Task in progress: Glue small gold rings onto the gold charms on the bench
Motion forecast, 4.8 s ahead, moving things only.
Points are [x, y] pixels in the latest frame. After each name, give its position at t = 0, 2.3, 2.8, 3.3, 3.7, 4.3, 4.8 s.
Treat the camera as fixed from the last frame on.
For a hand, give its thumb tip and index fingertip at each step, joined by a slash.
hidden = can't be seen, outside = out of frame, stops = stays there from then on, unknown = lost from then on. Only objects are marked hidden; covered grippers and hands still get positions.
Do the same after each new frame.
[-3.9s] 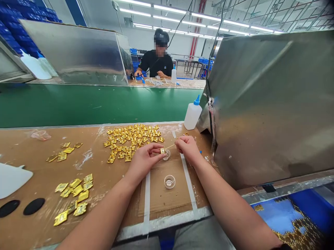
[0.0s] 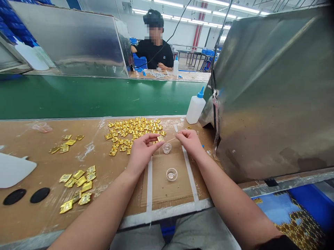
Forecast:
thin wooden glue stick: [171, 140] hidden hidden hidden [164, 143] stops

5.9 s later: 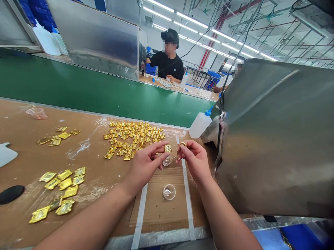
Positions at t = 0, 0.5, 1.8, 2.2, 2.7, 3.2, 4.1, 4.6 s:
square gold charm: [168, 149] [175, 165] hidden [177, 167] [172, 160] [173, 161] [172, 161] [169, 154]
small gold ring: [183, 144] [182, 156] hidden [177, 164] [172, 157] stops
left hand: [170, 154]/[169, 142] [177, 169]/[178, 163] [178, 179]/[179, 170] [177, 169]/[175, 165] [174, 162]/[172, 160] [175, 163]/[171, 161] [174, 160]/[170, 164] [169, 159]/[170, 148]
right hand: [181, 147]/[180, 149] [183, 154]/[185, 163] [175, 169]/[181, 174] [181, 161]/[178, 157] [174, 167]/[176, 161] [174, 164]/[176, 161] [175, 161]/[174, 160] [179, 158]/[180, 154]

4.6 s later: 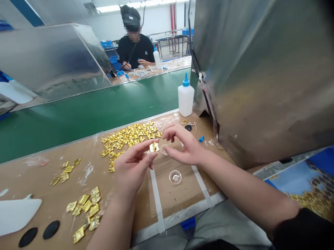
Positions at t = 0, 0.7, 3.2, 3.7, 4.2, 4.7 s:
square gold charm: [154, 147] [158, 152] hidden hidden outside hidden
small gold ring: [159, 148] [159, 148] hidden hidden outside hidden

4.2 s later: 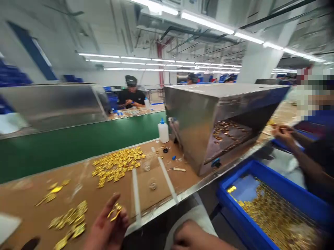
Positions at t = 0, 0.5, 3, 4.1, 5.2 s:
square gold charm: [117, 208] [90, 221] hidden hidden [147, 238]
small gold ring: [113, 215] [83, 232] hidden hidden [147, 231]
left hand: [120, 206]/[118, 196] [87, 225]/[89, 200] unknown
right hand: outside [170, 244]/outside unknown

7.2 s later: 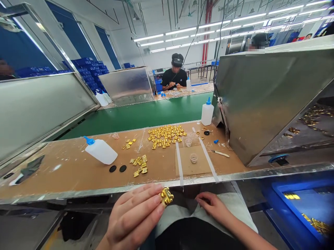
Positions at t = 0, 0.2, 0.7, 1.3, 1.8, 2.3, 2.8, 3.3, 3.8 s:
square gold charm: hidden hidden hidden hidden hidden [141, 167] [171, 161] [180, 154] [181, 155]
left hand: [149, 215]/[160, 213] [154, 204]/[163, 203] [155, 152]/[155, 155] [140, 154]/[142, 154] [142, 171]/[140, 170] [142, 166]/[138, 168] [171, 162]/[168, 163] [181, 153]/[178, 151] [184, 156]/[187, 152]
right hand: [197, 200]/[195, 203] [196, 202]/[195, 206] [195, 204]/[194, 209] [194, 209]/[195, 215] unknown

